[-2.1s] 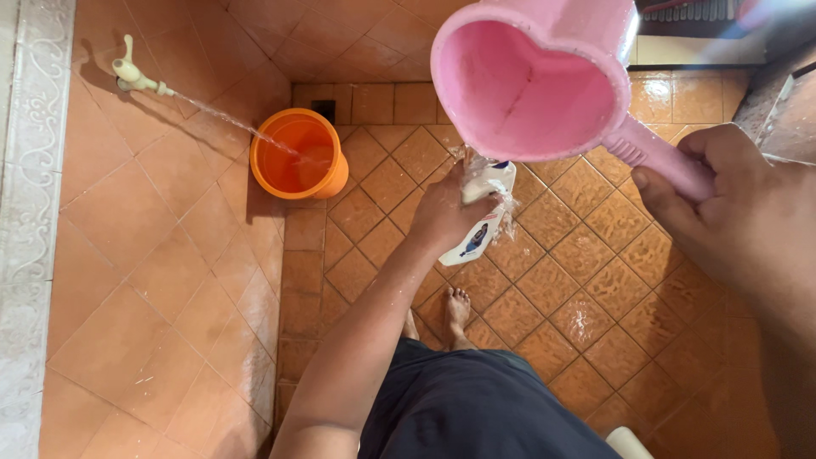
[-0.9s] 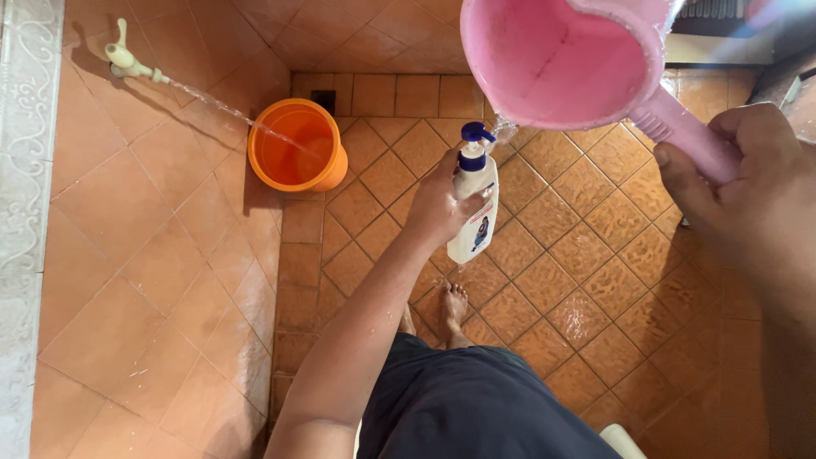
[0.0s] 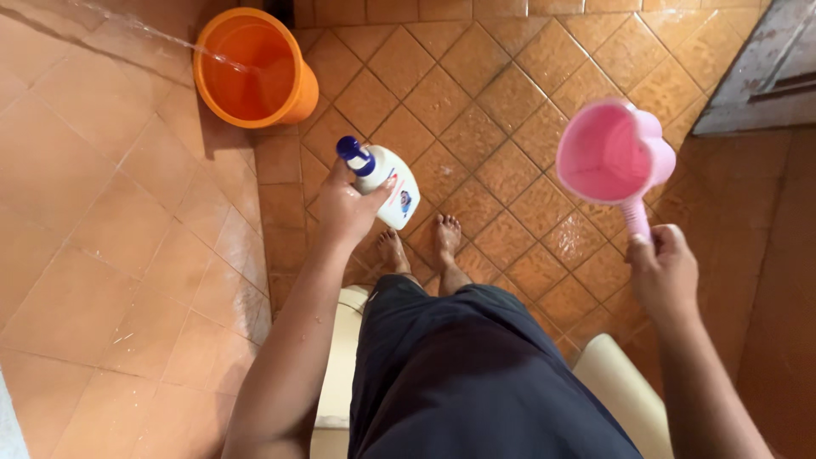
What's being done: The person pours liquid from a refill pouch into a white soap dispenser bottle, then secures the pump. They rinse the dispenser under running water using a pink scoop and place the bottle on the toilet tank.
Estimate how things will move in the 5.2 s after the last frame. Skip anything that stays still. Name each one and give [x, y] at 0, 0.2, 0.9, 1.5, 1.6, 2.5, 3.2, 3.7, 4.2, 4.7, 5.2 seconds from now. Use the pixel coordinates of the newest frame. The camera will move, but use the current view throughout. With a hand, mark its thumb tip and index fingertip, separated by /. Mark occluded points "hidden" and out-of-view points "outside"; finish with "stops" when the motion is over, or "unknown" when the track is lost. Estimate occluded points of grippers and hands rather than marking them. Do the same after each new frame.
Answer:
white pump bottle with blue top: [383, 182] [382, 198] [375, 207] [385, 211] [398, 208] [289, 204] [197, 157] [220, 87] [216, 34] [220, 33] [219, 26]
pink heart-shaped scoop: [615, 156] [619, 179] [583, 156] [502, 145] [473, 133] [301, 121] [228, 108] [261, 40] outside outside outside
left hand: [392, 180]/[370, 154] [390, 197]/[369, 170] [384, 207]/[355, 178] [380, 214]/[356, 181] [385, 216]/[363, 182] [226, 209]/[205, 188] [36, 140]/[39, 112] [99, 51]/[112, 59] [124, 18]/[135, 19] [135, 17]/[146, 20] [135, 20]/[141, 20]
right hand: [638, 236]/[642, 241] [608, 258]/[627, 260] [577, 251]/[595, 246] [516, 205]/[507, 202] [494, 196]/[478, 196] [338, 151]/[332, 184] [267, 137]/[256, 156] [272, 58]/[270, 86] [259, 8]/[266, 34] [259, 6]/[272, 31] outside/[266, 18]

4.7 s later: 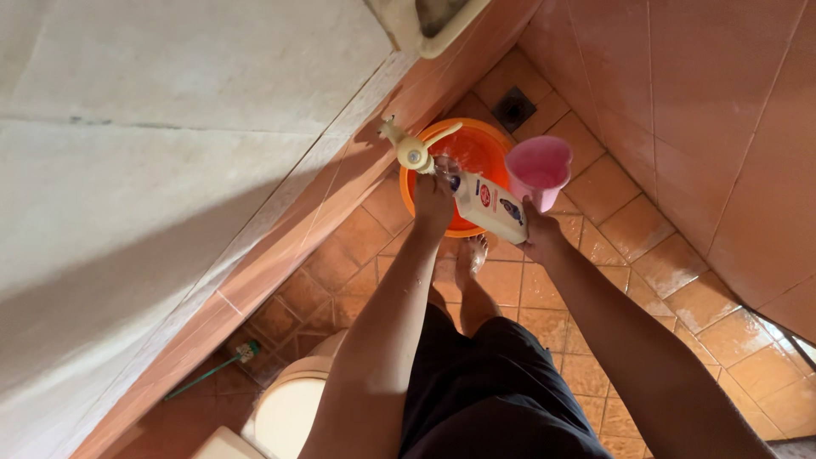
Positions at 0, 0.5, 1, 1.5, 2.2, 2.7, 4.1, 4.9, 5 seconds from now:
white pump bottle with blue top: [485, 205] [489, 201] [471, 196] [457, 187] [376, 228] [447, 198] [465, 184] [442, 210] [436, 215]
pink heart-shaped scoop: [538, 170] [548, 161] [544, 145] [522, 118] [456, 142] [472, 198] [463, 162] [456, 176] [455, 179]
left hand: [444, 161]/[448, 163] [438, 150]/[443, 152] [442, 163]/[436, 159] [449, 183]/[439, 174] [383, 234]/[371, 225] [449, 208]/[442, 181] [463, 205]/[466, 174] [442, 225]/[441, 193] [436, 232]/[434, 200]
right hand: [527, 198]/[513, 210] [535, 196]/[522, 205] [523, 190]/[510, 195] [505, 171]/[493, 174] [451, 173]/[452, 189] [480, 212]/[482, 236] [454, 167]/[452, 169] [463, 231]/[466, 232] [458, 238]/[462, 237]

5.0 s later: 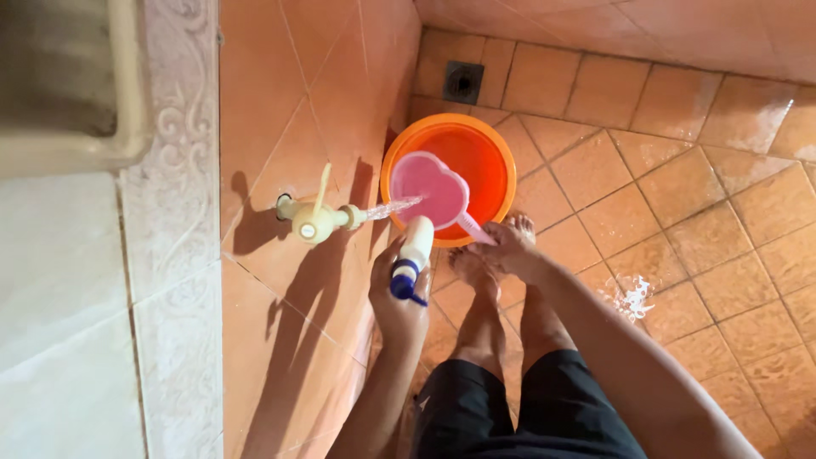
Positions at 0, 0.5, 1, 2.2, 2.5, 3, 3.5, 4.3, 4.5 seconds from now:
white pump bottle with blue top: [413, 252] [446, 305] [597, 392] [698, 437] [708, 457] [688, 452] [689, 438] [680, 433] [645, 414]
pink heart-shaped scoop: [430, 193] [471, 216] [713, 311] outside outside outside outside outside [778, 398]
left hand: [425, 269]/[400, 240] [457, 321]/[432, 294] [605, 403]/[582, 377] [690, 445]/[705, 425] outside/[714, 445] outside/[703, 442] [674, 449]/[698, 428] [680, 441]/[676, 419] [657, 425]/[639, 403]
right hand: [471, 248]/[475, 242] [516, 287]/[517, 283] [742, 405]/[736, 406] outside outside outside outside outside outside

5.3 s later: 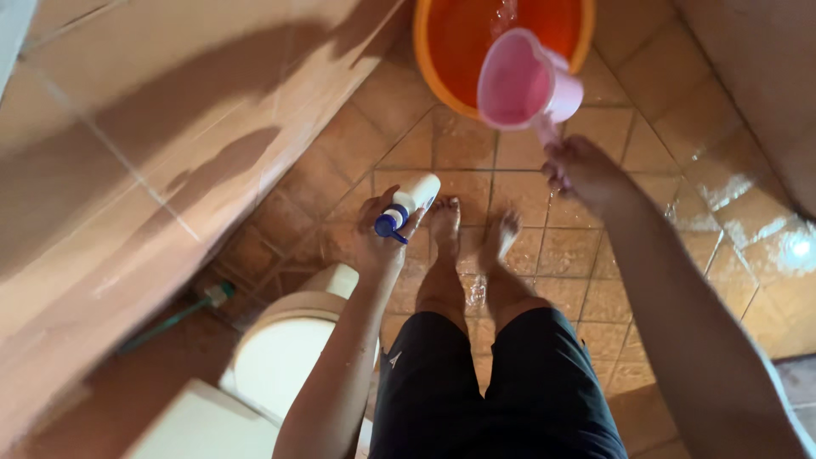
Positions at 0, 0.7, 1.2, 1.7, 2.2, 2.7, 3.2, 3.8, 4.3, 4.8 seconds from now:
white pump bottle with blue top: [409, 205] [381, 197] [408, 185] [621, 155] hidden hidden hidden hidden hidden hidden
pink heart-shaped scoop: [525, 83] [500, 47] [499, 15] outside hidden hidden hidden hidden hidden hidden
left hand: [419, 210]/[397, 187] [390, 196]/[367, 190] [426, 187]/[396, 168] [650, 178]/[619, 114] unknown
right hand: [549, 147]/[548, 155] [497, 77]/[517, 74] [558, 49]/[556, 66] outside unknown

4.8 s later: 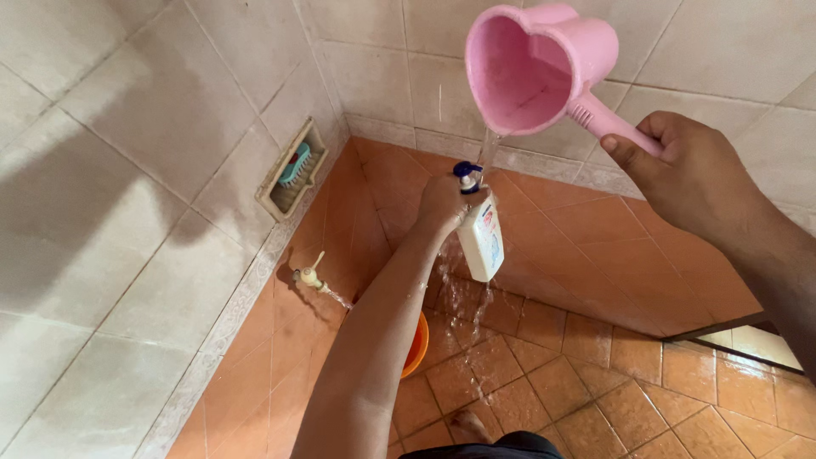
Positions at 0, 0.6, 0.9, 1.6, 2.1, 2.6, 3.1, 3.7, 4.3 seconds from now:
white pump bottle with blue top: [479, 229] [474, 221] [469, 224] [410, 245] [315, 378] outside outside outside outside
pink heart-shaped scoop: [538, 69] [532, 60] [513, 69] [462, 120] [405, 289] [374, 360] [400, 350] [399, 355] [395, 340]
left hand: [491, 193]/[474, 193] [481, 187]/[460, 186] [476, 188]/[460, 177] [410, 217]/[394, 222] [312, 363]/[295, 374] outside outside [367, 458]/outside [364, 458]/outside
right hand: [609, 143]/[634, 165] [608, 140]/[633, 157] [596, 159]/[628, 160] [545, 169]/[558, 183] [445, 279]/[462, 292] [393, 343]/[395, 354] [409, 338]/[409, 347] [384, 333]/[389, 337] [399, 339]/[405, 339]

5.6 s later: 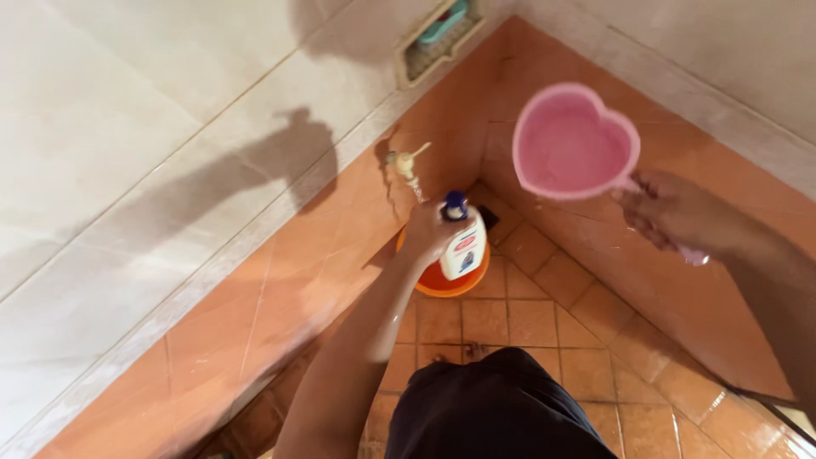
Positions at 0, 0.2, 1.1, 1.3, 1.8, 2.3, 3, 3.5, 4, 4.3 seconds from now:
white pump bottle with blue top: [462, 241] [510, 219] [568, 192] [572, 199] [567, 197] [578, 197] [585, 203] [585, 205] [584, 206] [572, 206]
pink heart-shaped scoop: [575, 144] [613, 100] [759, 21] [763, 24] [763, 32] [767, 45] [776, 53] [783, 54] [769, 60] [717, 53]
left hand: [474, 221]/[463, 207] [529, 201]/[518, 189] [599, 161]/[589, 145] [602, 166]/[593, 154] [597, 162]/[590, 153] [601, 163]/[593, 152] [611, 166]/[602, 157] [612, 172]/[602, 164] [612, 173]/[602, 164] [598, 176]/[588, 168]
right hand: [617, 191]/[632, 212] [656, 158]/[657, 160] [778, 93]/[809, 128] [782, 95]/outside [785, 97]/outside [789, 108]/outside [797, 127]/outside [802, 127]/outside [803, 139]/outside [744, 146]/[802, 123]

